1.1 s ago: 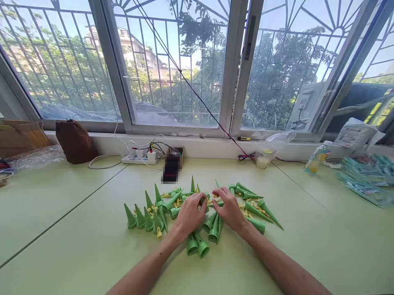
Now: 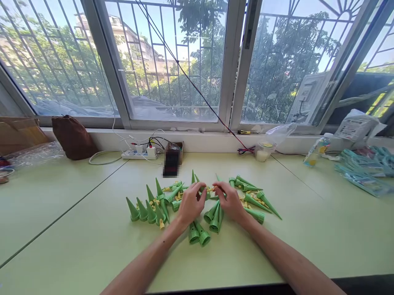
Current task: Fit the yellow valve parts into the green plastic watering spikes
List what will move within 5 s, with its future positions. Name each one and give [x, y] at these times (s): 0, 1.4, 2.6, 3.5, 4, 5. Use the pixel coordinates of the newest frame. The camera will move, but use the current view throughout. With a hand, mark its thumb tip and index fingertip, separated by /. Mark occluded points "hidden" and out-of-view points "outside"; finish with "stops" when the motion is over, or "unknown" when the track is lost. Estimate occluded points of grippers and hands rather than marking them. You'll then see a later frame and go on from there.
right hand: [216, 188]/[211, 187] [213, 191]/[210, 191] [212, 191]/[210, 193] [211, 192]/[210, 195] [211, 191]/[213, 198] [211, 193]/[208, 195]

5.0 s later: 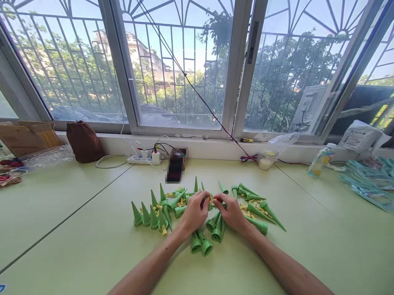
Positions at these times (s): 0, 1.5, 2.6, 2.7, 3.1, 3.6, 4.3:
right hand: [214, 200]/[212, 202] [213, 200]/[216, 207] [212, 201]/[216, 208] [212, 200]/[217, 210] [213, 199]/[216, 208] [214, 200]/[217, 209] [214, 201]/[214, 207]

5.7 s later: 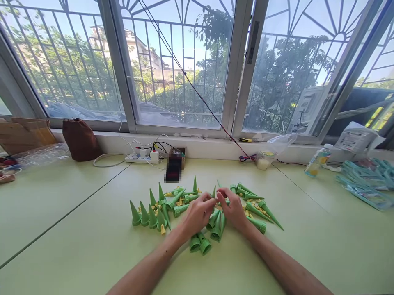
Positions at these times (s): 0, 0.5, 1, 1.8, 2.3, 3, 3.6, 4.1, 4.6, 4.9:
green plastic watering spike: [213, 197] [200, 188] [197, 188] [193, 188] stops
green plastic watering spike: hidden [204, 200] [204, 200] [207, 201] [209, 195] [195, 182] [198, 185] stops
left hand: [213, 204]/[220, 206] [203, 193]/[208, 187] [192, 193]/[193, 182] [204, 205]/[208, 196] [206, 200]/[209, 191] [197, 187]/[194, 173] [200, 190]/[198, 177] [202, 191]/[199, 178] stops
right hand: [218, 194]/[216, 195] [223, 191]/[218, 194] [222, 191]/[218, 196] [222, 191]/[218, 196] [222, 191]/[218, 195] [213, 199]/[209, 198] [224, 194]/[220, 194] [223, 197]/[222, 196] [223, 201]/[222, 197] [223, 201]/[221, 196]

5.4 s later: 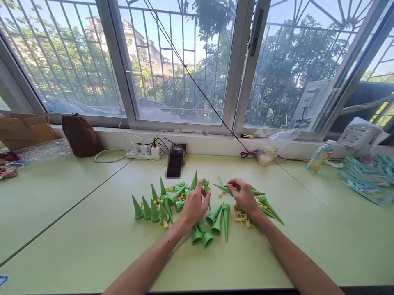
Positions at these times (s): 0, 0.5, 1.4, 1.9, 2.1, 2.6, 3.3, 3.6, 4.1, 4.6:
green plastic watering spike: [205, 188] [204, 199] [213, 192] [211, 196] [213, 198] [212, 198] [211, 198] [210, 198] [200, 189] [203, 192]
small yellow valve part: [227, 184] [226, 184] [220, 188] [216, 194] [217, 193] [217, 194] [215, 194] [214, 194] hidden hidden
left hand: [209, 193]/[207, 180] [209, 198]/[211, 187] [217, 195]/[217, 187] [212, 189]/[209, 199] [216, 190]/[215, 185] [215, 193]/[216, 188] [216, 190]/[214, 190] [216, 190]/[214, 190] [202, 181]/[199, 180] [205, 184]/[202, 182]
right hand: [228, 184]/[227, 185] [227, 181]/[226, 187] [220, 189]/[217, 191] [217, 193]/[217, 201] [218, 191]/[219, 201] [217, 192]/[222, 203] [216, 193]/[220, 204] [215, 194]/[219, 205] [206, 207]/[206, 214] [201, 218]/[205, 224]

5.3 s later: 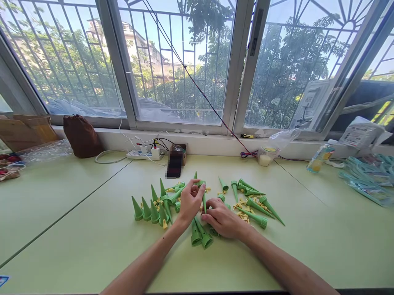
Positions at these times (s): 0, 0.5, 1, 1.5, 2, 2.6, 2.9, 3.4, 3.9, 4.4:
small yellow valve part: hidden hidden hidden hidden hidden hidden [207, 208] [209, 200] [211, 192] [212, 191]
right hand: [202, 217]/[205, 223] [201, 216]/[205, 224] [203, 214]/[206, 224] [202, 214]/[207, 224] [202, 214]/[207, 224] [203, 213]/[207, 221] [208, 209]/[205, 214] [210, 203]/[206, 205] [213, 197]/[207, 197] [215, 193]/[212, 194]

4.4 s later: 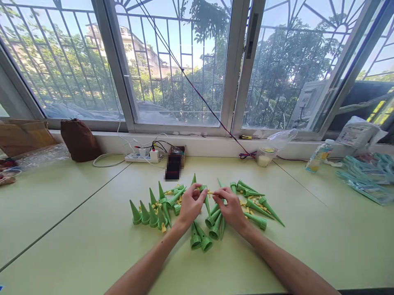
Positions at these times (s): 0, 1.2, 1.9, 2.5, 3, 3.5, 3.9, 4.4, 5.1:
left hand: [209, 189]/[204, 190] [209, 190]/[206, 190] [209, 190]/[206, 190] [211, 192]/[208, 191] [211, 191]/[208, 191] [212, 193]/[209, 192] [215, 194]/[211, 192] stops

